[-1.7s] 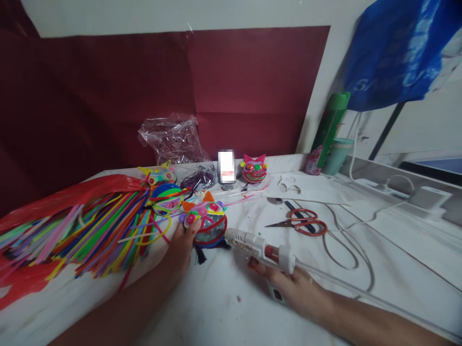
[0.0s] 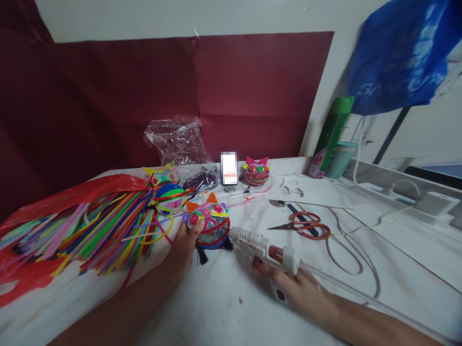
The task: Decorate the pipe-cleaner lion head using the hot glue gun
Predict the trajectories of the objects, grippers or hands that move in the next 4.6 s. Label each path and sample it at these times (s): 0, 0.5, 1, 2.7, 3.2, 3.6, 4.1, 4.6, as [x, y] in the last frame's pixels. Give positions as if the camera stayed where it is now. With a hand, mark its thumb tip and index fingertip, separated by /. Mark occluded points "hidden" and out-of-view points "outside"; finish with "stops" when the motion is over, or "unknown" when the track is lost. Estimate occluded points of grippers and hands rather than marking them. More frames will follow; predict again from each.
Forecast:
white hot glue gun: [270, 254] [269, 256] [269, 256] [264, 261] [262, 263] [262, 267] [264, 263] hidden
right hand: [262, 263]/[254, 267] [261, 266]/[252, 267] [261, 267]/[252, 272] [254, 270]/[248, 273] [254, 273]/[249, 273] [253, 281]/[252, 286] [257, 274]/[254, 280] unknown

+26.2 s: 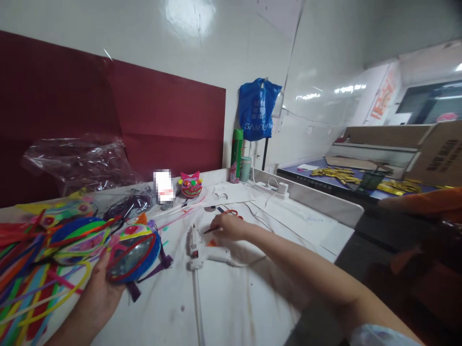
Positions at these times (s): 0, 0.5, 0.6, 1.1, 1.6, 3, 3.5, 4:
pipe-cleaner lion head with orange ears: [134, 254] [136, 253] [137, 253] [139, 252] [138, 257] [151, 262] stops
red-handled scissors: [224, 224] [226, 222] [225, 224] [232, 233] stops
blue tweezers: [221, 210] [221, 210] [221, 210] [218, 207] [183, 222] [172, 258] [174, 255] [175, 260]
right hand: [215, 237]/[212, 232] [234, 226]/[230, 224] [234, 228]/[232, 225] [215, 212]/[216, 210] [187, 225]/[188, 234] [179, 262]/[171, 268] [185, 256]/[181, 264] [191, 259]/[191, 269]

